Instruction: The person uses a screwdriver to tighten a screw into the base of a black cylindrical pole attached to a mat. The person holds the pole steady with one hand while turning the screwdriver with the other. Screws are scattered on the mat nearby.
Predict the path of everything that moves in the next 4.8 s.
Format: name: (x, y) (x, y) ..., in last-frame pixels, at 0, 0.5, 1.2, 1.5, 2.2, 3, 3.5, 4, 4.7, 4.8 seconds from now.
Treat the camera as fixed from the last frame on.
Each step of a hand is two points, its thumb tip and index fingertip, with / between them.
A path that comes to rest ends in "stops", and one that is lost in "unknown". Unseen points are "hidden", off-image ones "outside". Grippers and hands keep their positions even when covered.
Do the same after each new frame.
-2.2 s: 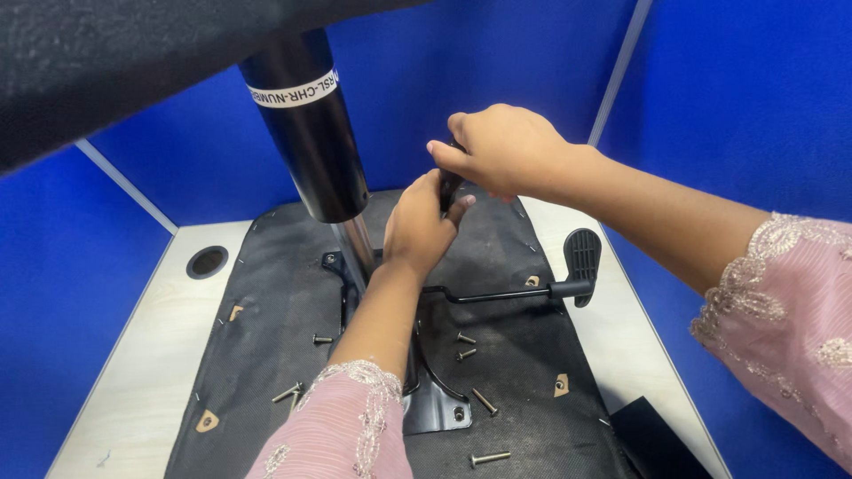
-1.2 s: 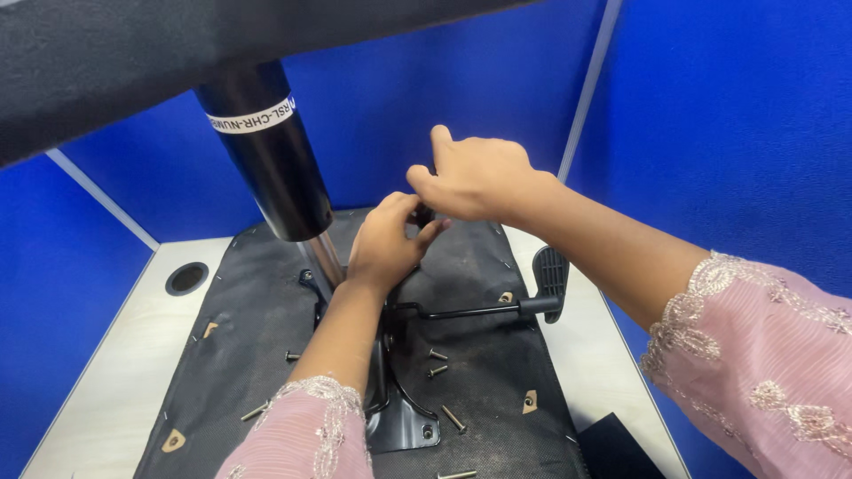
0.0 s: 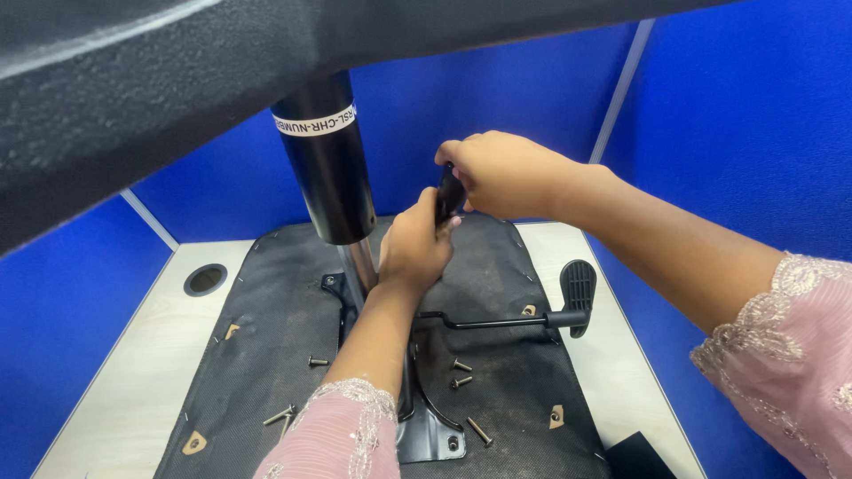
black-handled screwdriver: (446, 204) (457, 207) (455, 224) (456, 220) (461, 214) (454, 213) stops
left hand: (456, 220)/(441, 206) (460, 221)/(449, 211) (482, 223)/(459, 202) (480, 227)/(458, 199) (483, 222)/(461, 198) (475, 225)/(453, 207) (475, 224)/(454, 203) stops
right hand: (464, 185)/(450, 162) (445, 168)/(501, 203) (444, 196)/(499, 215) (443, 198)/(474, 172) (449, 175)/(507, 217) (452, 190)/(499, 202) (465, 194)/(463, 178) (458, 221)/(463, 167) (449, 189)/(483, 188) (452, 190)/(494, 186)

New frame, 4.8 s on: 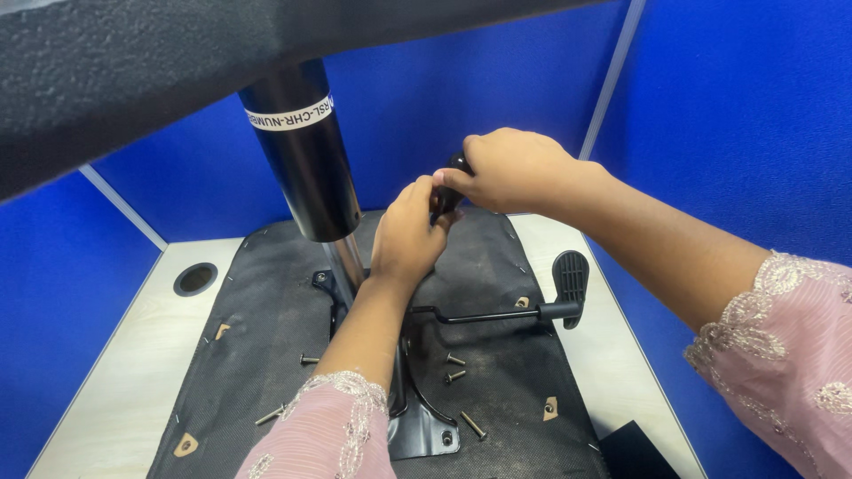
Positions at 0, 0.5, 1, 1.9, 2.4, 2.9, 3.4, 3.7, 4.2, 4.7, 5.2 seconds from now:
right hand: (441, 179)/(485, 175) (457, 174)/(446, 160) (447, 171)/(453, 159) (436, 198)/(439, 178) (430, 192)/(436, 144) (445, 185)/(444, 160) (444, 182)/(448, 160) (456, 184)/(432, 171) (453, 193)/(439, 162) (430, 179)/(450, 151) (443, 172)/(459, 152)

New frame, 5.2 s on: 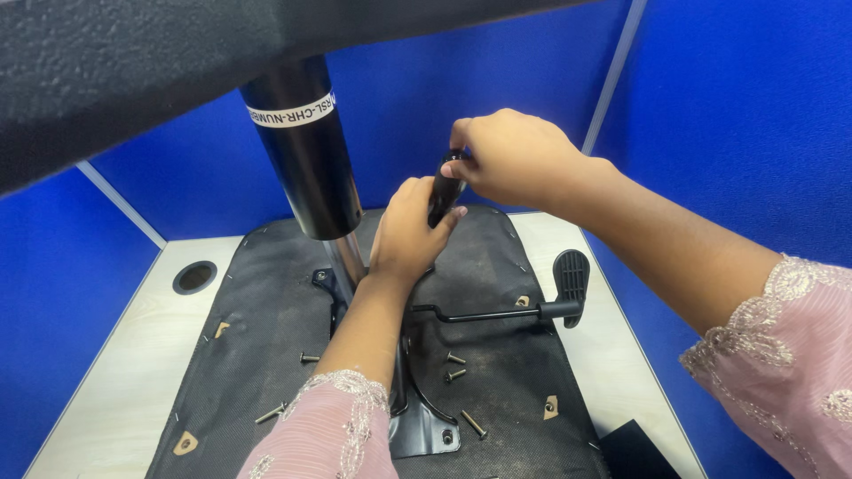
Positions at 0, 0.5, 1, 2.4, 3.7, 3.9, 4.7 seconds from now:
left hand: (463, 210)/(442, 191) (454, 206)/(437, 188) (470, 213)/(443, 185) (460, 212)/(437, 193) (457, 209)/(443, 184) (461, 211)/(444, 196) (439, 218)/(445, 197)
right hand: (446, 171)/(462, 150) (463, 174)/(452, 150) (438, 186)/(454, 149) (446, 174)/(474, 167) (435, 176)/(457, 163) (432, 172)/(460, 168) (452, 206)/(452, 177)

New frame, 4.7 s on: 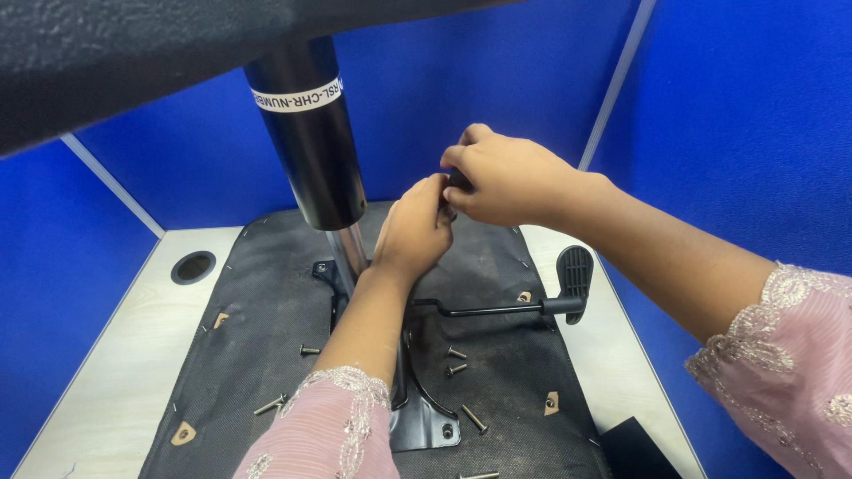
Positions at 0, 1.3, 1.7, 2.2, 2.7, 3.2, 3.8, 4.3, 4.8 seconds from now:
black-handled screwdriver: (451, 197) (456, 202) (457, 207) (456, 205) (456, 198) (457, 216) (455, 203) (459, 190) (456, 202)
left hand: (443, 210)/(449, 189) (457, 214)/(461, 203) (413, 156)/(414, 125) (376, 162)/(405, 163) (463, 214)/(459, 194) (485, 232)/(455, 212) (471, 215)/(456, 204) (456, 210)/(451, 189) (471, 215)/(460, 184)
right hand: (457, 197)/(457, 168) (460, 165)/(493, 155) (457, 163)/(495, 158) (457, 161)/(493, 155) (461, 170)/(482, 163) (439, 195)/(485, 192) (441, 172)/(483, 171) (473, 185)/(473, 145) (450, 186)/(474, 159)

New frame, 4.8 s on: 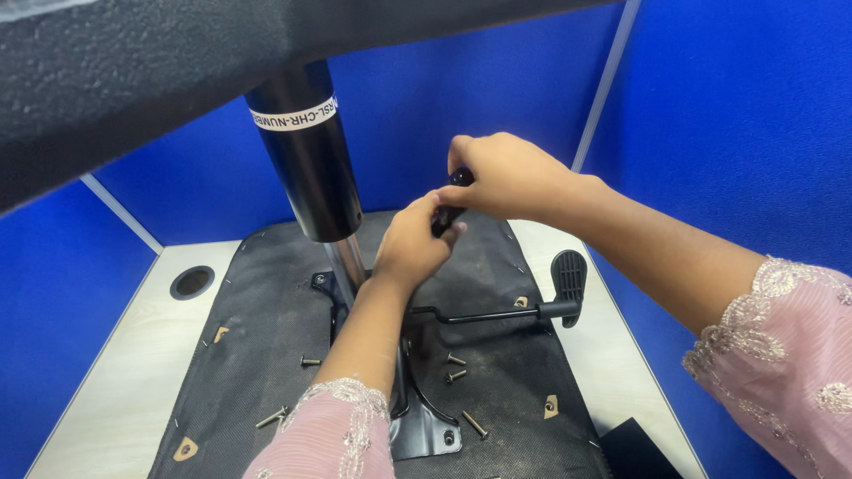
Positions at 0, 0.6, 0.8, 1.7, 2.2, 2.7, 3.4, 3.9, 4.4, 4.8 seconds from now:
left hand: (462, 225)/(451, 196) (471, 236)/(439, 220) (458, 230)/(450, 206) (456, 221)/(444, 209) (457, 223)/(452, 207) (457, 232)/(433, 216) (464, 231)/(440, 208) (461, 236)/(438, 217) (454, 226)/(445, 210) (465, 238)/(433, 220)
right hand: (440, 199)/(463, 171) (439, 189)/(477, 181) (446, 196)/(454, 152) (433, 200)/(446, 157) (453, 208)/(460, 180) (429, 189)/(456, 178) (432, 197)/(461, 180) (422, 176)/(462, 156) (459, 209)/(452, 170) (431, 190)/(466, 184)

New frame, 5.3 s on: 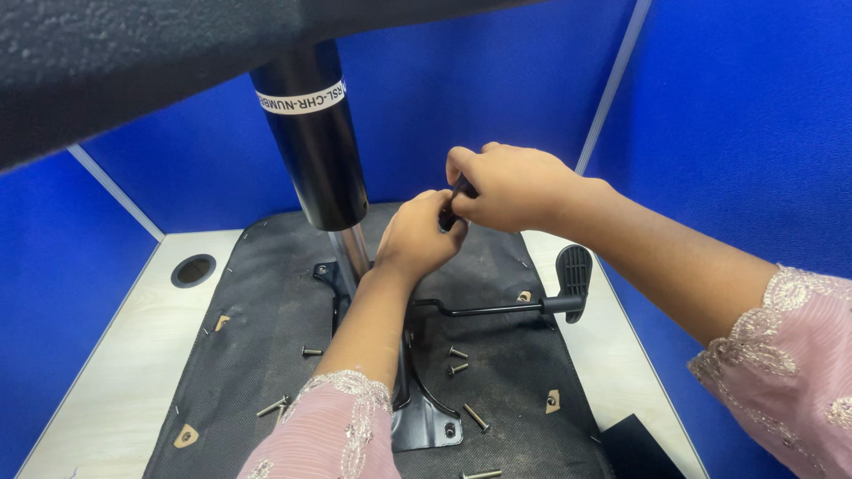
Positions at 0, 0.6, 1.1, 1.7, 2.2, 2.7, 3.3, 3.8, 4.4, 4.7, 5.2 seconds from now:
left hand: (462, 223)/(457, 205) (480, 225)/(452, 208) (467, 218)/(443, 205) (467, 215)/(458, 204) (469, 218)/(441, 208) (459, 217)/(455, 194) (474, 224)/(452, 193) (473, 224)/(446, 203) (464, 217)/(446, 204) (481, 231)/(441, 212) (464, 216)/(445, 210)
right hand: (459, 203)/(463, 180) (452, 183)/(485, 168) (444, 178)/(491, 161) (453, 182)/(484, 166) (445, 177)/(482, 159) (476, 194)/(461, 150) (453, 187)/(473, 160) (439, 175)/(484, 152) (448, 183)/(467, 132) (446, 196)/(481, 183) (451, 195)/(464, 146)

